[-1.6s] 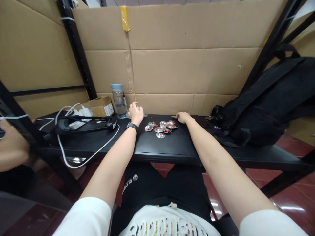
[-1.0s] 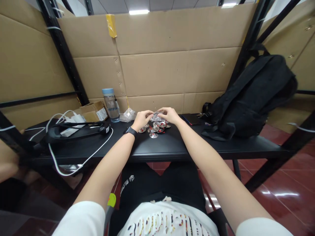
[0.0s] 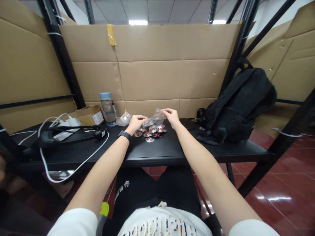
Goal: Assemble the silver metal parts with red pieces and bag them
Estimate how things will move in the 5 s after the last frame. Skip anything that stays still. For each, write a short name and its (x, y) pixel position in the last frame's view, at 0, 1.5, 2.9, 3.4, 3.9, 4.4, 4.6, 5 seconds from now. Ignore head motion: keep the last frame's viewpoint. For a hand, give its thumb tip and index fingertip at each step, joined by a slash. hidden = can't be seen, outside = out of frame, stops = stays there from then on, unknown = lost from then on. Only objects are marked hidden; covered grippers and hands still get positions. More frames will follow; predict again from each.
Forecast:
clear plastic bag: (158, 117) (158, 114) (143, 121) (129, 120) (123, 121) stops
small clear plastic bag: (148, 123) (145, 117) (143, 118) hidden hidden hidden hidden hidden
silver metal disc: hidden hidden hidden hidden (151, 129) (151, 122) (151, 123) (165, 120)
left hand: (148, 120)/(148, 120) (142, 116)/(144, 115) (144, 120)/(144, 112) (125, 119)/(125, 118) (128, 118)/(129, 114) (151, 122)/(152, 122) (150, 123)/(151, 122) (134, 128)/(136, 128)
right hand: (162, 112)/(161, 112) (161, 111)/(161, 110) (153, 120)/(155, 115) (155, 120)/(155, 120) (149, 134)/(149, 132) (151, 120)/(154, 120) (150, 121)/(153, 122) (160, 125)/(163, 119)

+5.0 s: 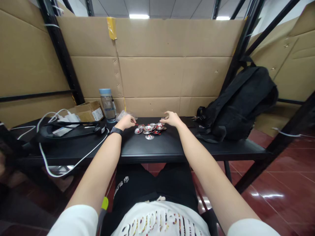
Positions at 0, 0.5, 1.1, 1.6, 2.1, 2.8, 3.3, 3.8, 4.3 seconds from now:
silver metal disc: (165, 117) (171, 126) hidden hidden hidden hidden hidden hidden hidden
silver metal disc: (138, 130) (140, 131) (146, 118) (150, 119) (171, 124) (170, 127) stops
silver metal disc: hidden hidden hidden hidden hidden hidden (142, 124) (147, 120) (167, 115)
left hand: (134, 125)/(136, 125) (139, 133)/(139, 132) (147, 116)/(147, 118) (151, 118)/(151, 120) (134, 123)/(131, 126) (143, 129)/(142, 128) (144, 127)/(145, 123) (148, 122)/(146, 117) (141, 128)/(142, 127)
right hand: (160, 123)/(163, 117) (168, 129)/(169, 125) (154, 121)/(154, 114) (149, 121)/(150, 118) (169, 128)/(169, 122) (168, 130)/(168, 125) (164, 118)/(163, 118) (147, 127)/(145, 117) (163, 118)/(165, 113)

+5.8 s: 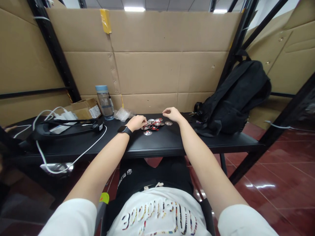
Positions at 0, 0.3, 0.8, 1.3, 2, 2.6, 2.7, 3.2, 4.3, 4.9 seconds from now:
silver metal disc: (145, 125) (146, 118) (149, 116) (171, 113) (169, 122) hidden hidden hidden hidden hidden
silver metal disc: hidden hidden hidden hidden hidden (147, 120) (147, 119) (149, 115) (168, 123) hidden
left hand: (146, 124)/(147, 125) (147, 116)/(146, 118) (148, 117)/(147, 115) (134, 122)/(133, 120) (143, 127)/(143, 127) (147, 118)/(147, 117) (148, 118)/(147, 117) (148, 118)/(144, 111) (140, 121)/(141, 119) (145, 123)/(148, 118)
right hand: (164, 115)/(163, 115) (150, 121)/(149, 111) (146, 122)/(146, 114) (167, 118)/(170, 113) (167, 123)/(167, 120) (146, 125)/(149, 122) (146, 125)/(149, 121) (148, 122)/(148, 114) (167, 126)/(168, 124) (160, 119)/(160, 117)

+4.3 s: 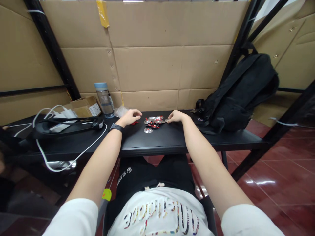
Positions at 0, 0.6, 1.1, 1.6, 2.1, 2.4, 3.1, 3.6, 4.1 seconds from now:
silver metal disc: hidden (146, 117) (143, 123) (145, 122) (144, 115) (147, 115) (154, 112) (169, 119) (169, 121)
left hand: (140, 119)/(141, 117) (145, 121)/(148, 116) (144, 118)/(147, 114) (145, 121)/(145, 116) (142, 119)/(141, 115) (146, 118)/(144, 115) (142, 117)/(142, 116) (137, 122)/(139, 120) (147, 123)/(148, 124)
right hand: (168, 123)/(169, 122) (160, 116)/(160, 115) (149, 125)/(148, 122) (148, 123)/(143, 124) (150, 117)/(144, 114) (148, 121)/(144, 116) (152, 117)/(150, 111) (169, 122)/(169, 118) (164, 116)/(164, 115)

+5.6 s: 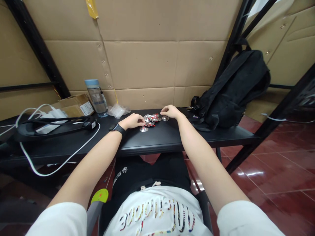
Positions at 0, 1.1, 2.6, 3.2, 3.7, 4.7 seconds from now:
silver metal disc: (146, 123) (165, 118) hidden hidden hidden hidden
silver metal disc: (144, 129) (144, 129) (165, 117) hidden hidden hidden
silver metal disc: hidden hidden hidden (154, 117) (148, 117) (165, 117)
left hand: (145, 126)/(145, 126) (131, 120)/(131, 120) (129, 118)/(129, 119) (135, 118)/(134, 120) (146, 117)/(147, 117) (129, 119)/(131, 120)
right hand: (160, 114)/(161, 114) (164, 122)/(164, 117) (164, 119)/(164, 115) (155, 119)/(151, 117) (150, 115)/(150, 115) (166, 120)/(166, 115)

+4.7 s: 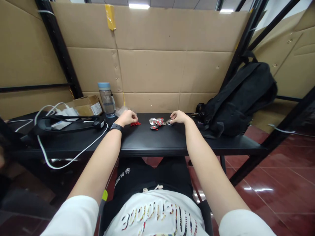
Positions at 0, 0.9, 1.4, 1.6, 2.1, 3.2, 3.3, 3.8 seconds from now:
silver metal disc: hidden (155, 118) (156, 119) (167, 117) (170, 122) hidden hidden hidden
silver metal disc: hidden hidden hidden (161, 120) (161, 120) (161, 118) (161, 118) (153, 119)
small red piece: hidden hidden (149, 117) (142, 119) (139, 123) hidden hidden hidden
left hand: (136, 121)/(137, 121) (149, 118)/(151, 118) (148, 117)/(149, 118) (140, 118)/(140, 119) (138, 123)/(138, 122) (143, 121)/(142, 122) (146, 120)/(145, 121) (151, 120)/(152, 119)
right hand: (170, 124)/(171, 119) (155, 119)/(154, 118) (156, 118)/(156, 119) (166, 116)/(165, 117) (170, 121)/(169, 120) (161, 114)/(161, 116) (160, 113)/(160, 115) (152, 116)/(154, 117)

